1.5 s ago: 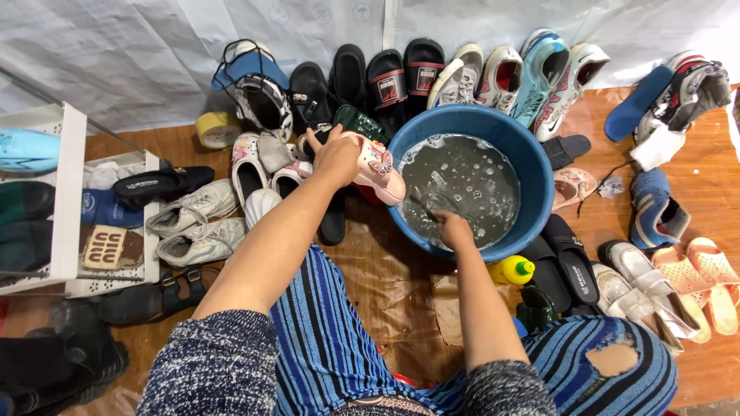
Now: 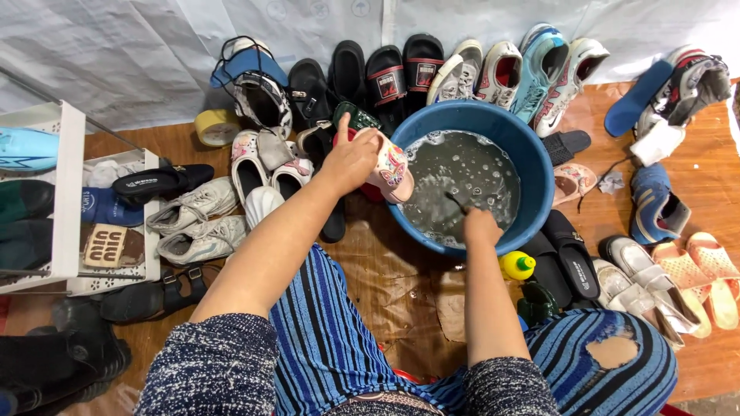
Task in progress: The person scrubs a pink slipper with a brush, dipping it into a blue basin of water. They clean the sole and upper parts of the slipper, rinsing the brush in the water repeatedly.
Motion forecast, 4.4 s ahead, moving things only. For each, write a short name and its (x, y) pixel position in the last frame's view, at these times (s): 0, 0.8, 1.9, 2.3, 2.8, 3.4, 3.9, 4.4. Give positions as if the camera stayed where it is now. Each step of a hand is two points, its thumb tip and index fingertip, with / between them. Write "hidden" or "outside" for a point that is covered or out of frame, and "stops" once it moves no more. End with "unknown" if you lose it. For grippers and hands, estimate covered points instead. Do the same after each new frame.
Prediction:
thin dark scrubbing brush: (458, 203) (415, 190) (423, 201) (443, 212) (423, 192) (428, 196) (419, 197) (454, 212)
left hand: (377, 160)/(372, 160) (383, 168)/(379, 169) (373, 160)/(372, 164) (373, 161)/(371, 164) (375, 166)/(371, 167) (377, 166)/(372, 169) (374, 163)/(371, 167) (370, 174)/(367, 165)
right hand: (468, 214)/(466, 214) (412, 197)/(412, 181) (438, 224)/(434, 215) (455, 223)/(449, 217) (436, 211)/(434, 198) (443, 218)/(441, 209) (433, 216)/(432, 206) (467, 216)/(464, 218)

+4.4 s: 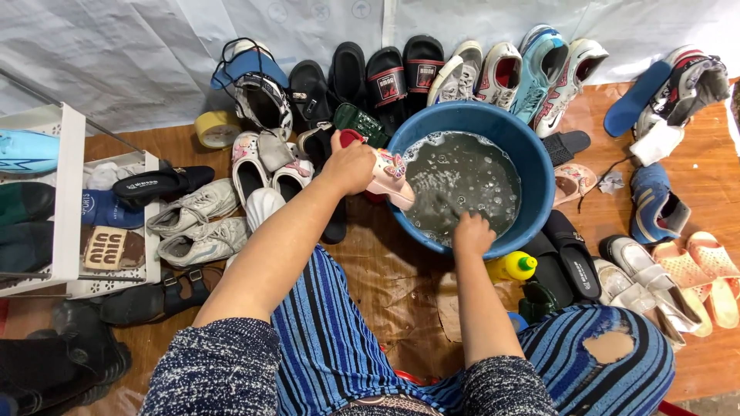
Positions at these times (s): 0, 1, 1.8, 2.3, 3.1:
thin dark scrubbing brush: (454, 213) (437, 196) (397, 178) (378, 179) (375, 185)
left hand: (370, 175)/(367, 166) (378, 171)/(367, 159) (374, 177)/(357, 165) (371, 176)/(353, 167) (362, 173)/(349, 164)
right hand: (467, 217)/(464, 219) (438, 215)/(438, 193) (403, 215)/(402, 188) (382, 220)/(381, 190) (382, 223)/(381, 197)

